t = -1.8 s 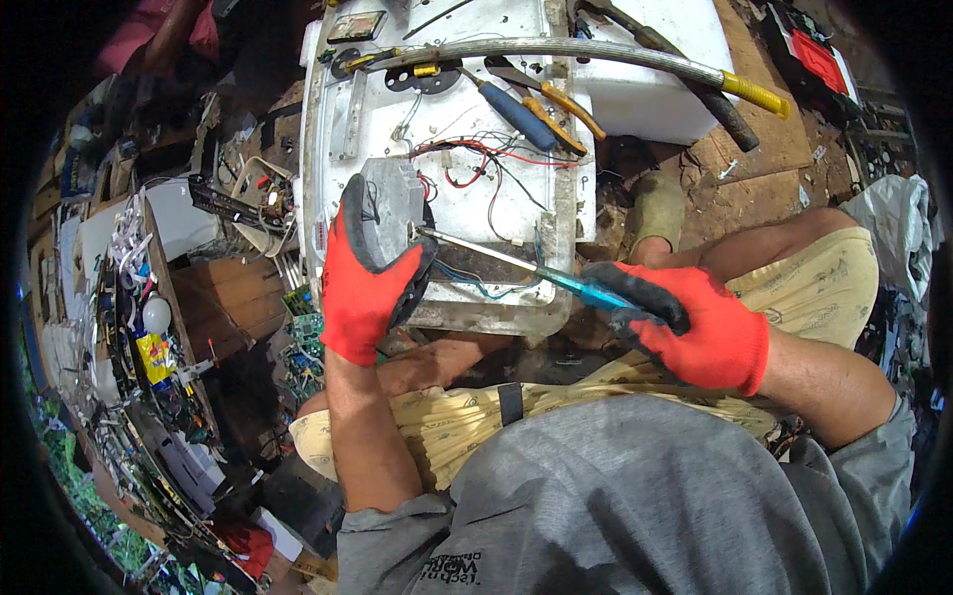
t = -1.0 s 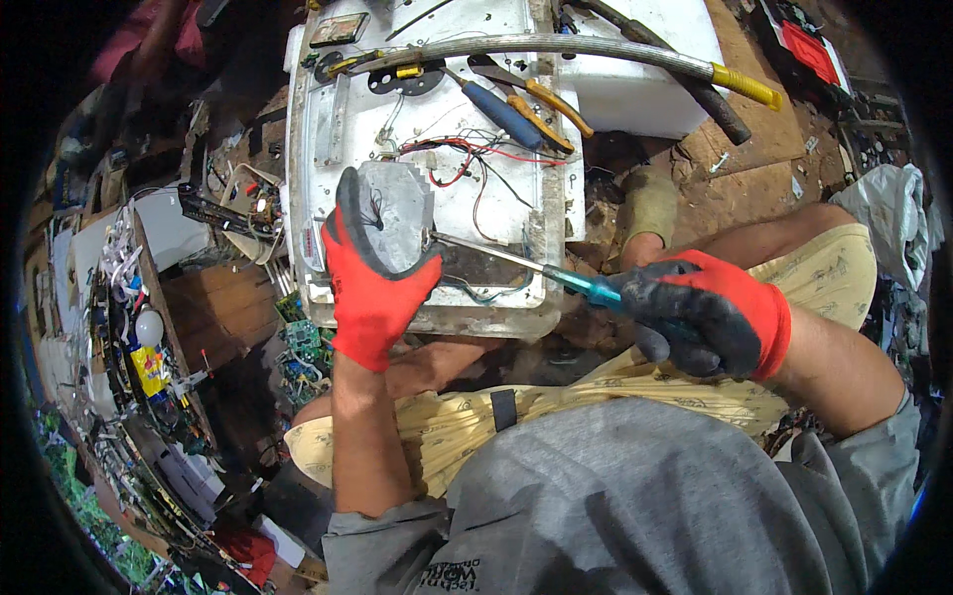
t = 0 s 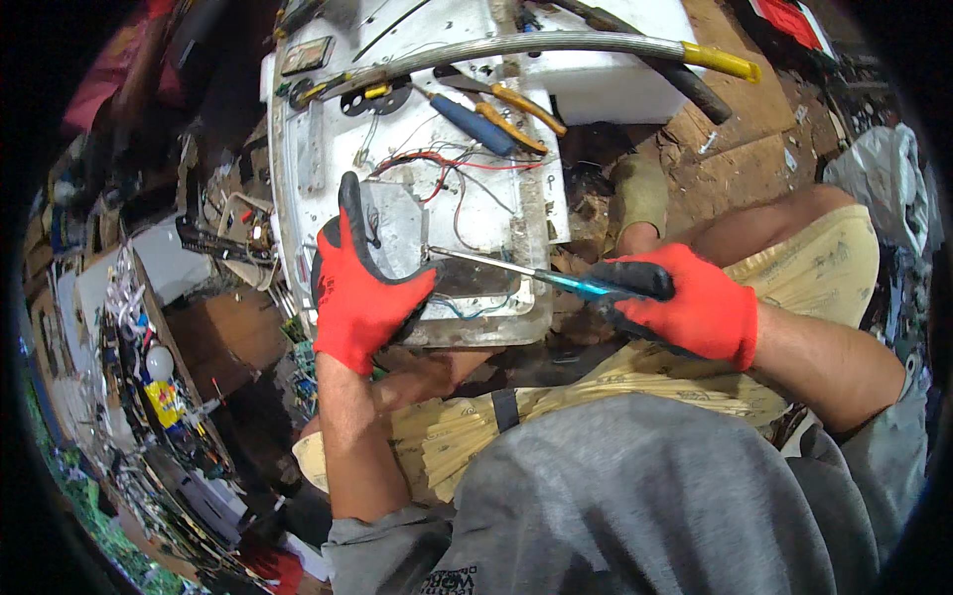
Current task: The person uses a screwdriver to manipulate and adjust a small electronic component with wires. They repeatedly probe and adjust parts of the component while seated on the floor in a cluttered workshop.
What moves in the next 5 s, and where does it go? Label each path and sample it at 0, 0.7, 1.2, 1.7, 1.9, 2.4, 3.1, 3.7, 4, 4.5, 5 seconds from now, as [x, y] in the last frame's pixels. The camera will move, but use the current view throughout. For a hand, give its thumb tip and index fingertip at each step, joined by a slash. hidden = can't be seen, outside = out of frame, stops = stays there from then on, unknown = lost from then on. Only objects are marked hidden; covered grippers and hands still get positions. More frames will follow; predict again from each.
long screwdriver with teal handle: [554, 278] [551, 271] [560, 276] [556, 286] [558, 288] [553, 277] [556, 280] [543, 280] [539, 264] [545, 256] [545, 258]
finned metal component with black round base and wires: [392, 234] [393, 225] [388, 242] [387, 248] [391, 251] [374, 249] [377, 255] [369, 259] stops
left hand: [427, 275]/[346, 179] [440, 264]/[346, 185] [436, 276]/[335, 200] [435, 282]/[344, 204] [435, 282]/[348, 204] [424, 279]/[326, 205] [427, 279]/[325, 216] [419, 279]/[309, 228] [415, 278]/[309, 230] [420, 278]/[308, 236] [419, 277]/[305, 240]
right hand: [615, 306]/[599, 294] [622, 295]/[586, 267] [628, 295]/[587, 278] [625, 318]/[593, 291] [621, 312]/[595, 290] [636, 310]/[586, 257] [643, 309]/[615, 305] [646, 320]/[592, 288] [625, 279]/[583, 233] [636, 285]/[587, 252] [625, 286]/[608, 248]

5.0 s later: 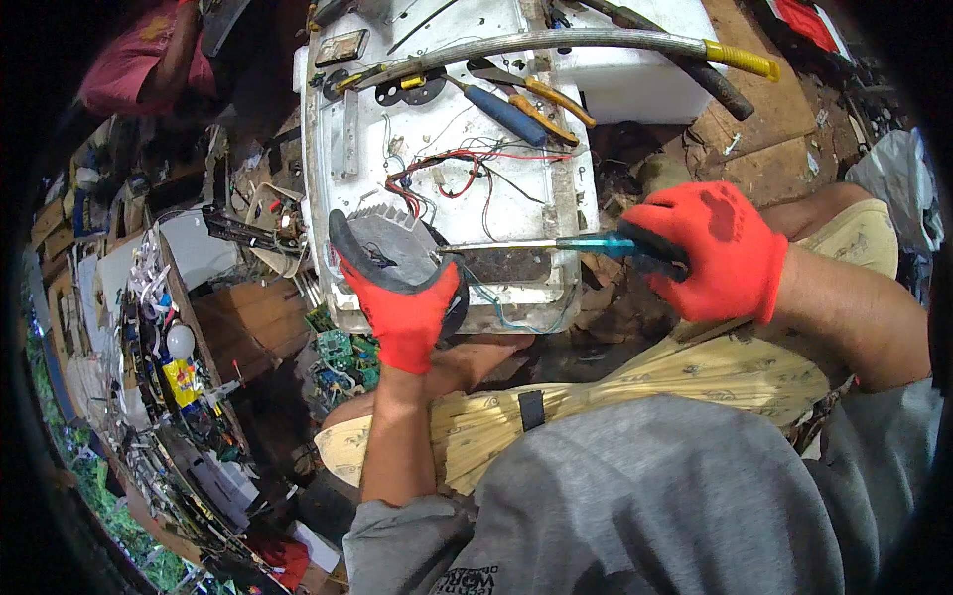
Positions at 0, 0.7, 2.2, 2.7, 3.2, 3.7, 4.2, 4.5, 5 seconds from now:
long screwdriver with teal handle: [575, 244] [566, 242] [563, 237] [574, 243] [560, 239] [463, 166] [517, 150] [527, 152] [513, 170]
finned metal component with black round base and wires: [396, 248] [385, 249] hidden [397, 248] [377, 242] [349, 254] [355, 258] stops
right hand: [653, 273]/[636, 235] [638, 258]/[636, 246] [639, 255]/[630, 228] [645, 272]/[639, 240] [641, 271]/[619, 233] [575, 39]/[547, 27] [679, 121]/[639, 55] [666, 90]/[642, 61] [662, 99]/[635, 91]

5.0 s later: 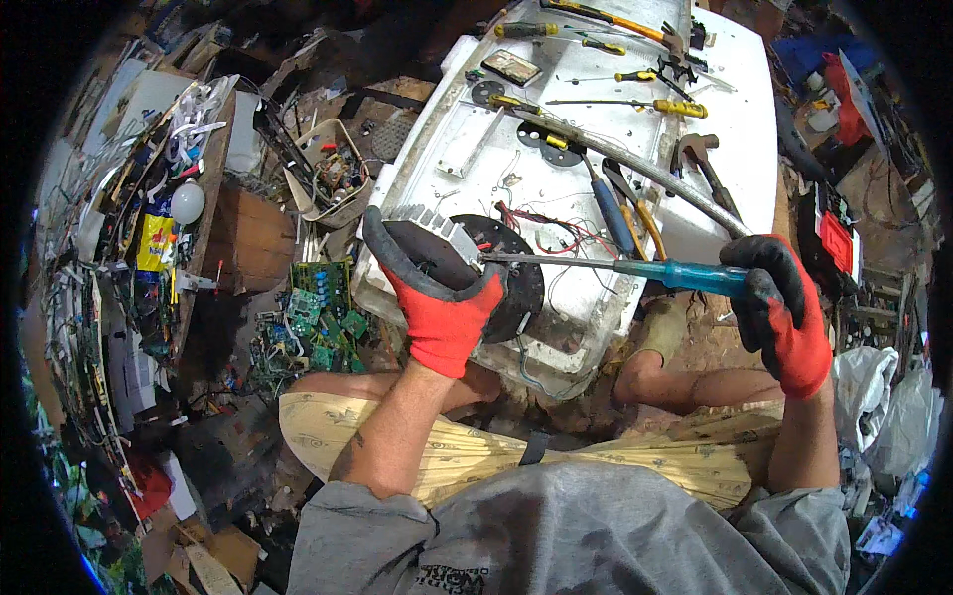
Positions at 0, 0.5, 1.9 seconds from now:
long screwdriver with teal handle: [640, 269] [640, 257] [627, 367]
left hand: [492, 270]/[382, 221] [493, 272]/[379, 221] [509, 292]/[471, 240]
right hand: [756, 286]/[735, 268] [759, 277]/[742, 227] [681, 432]/[664, 380]

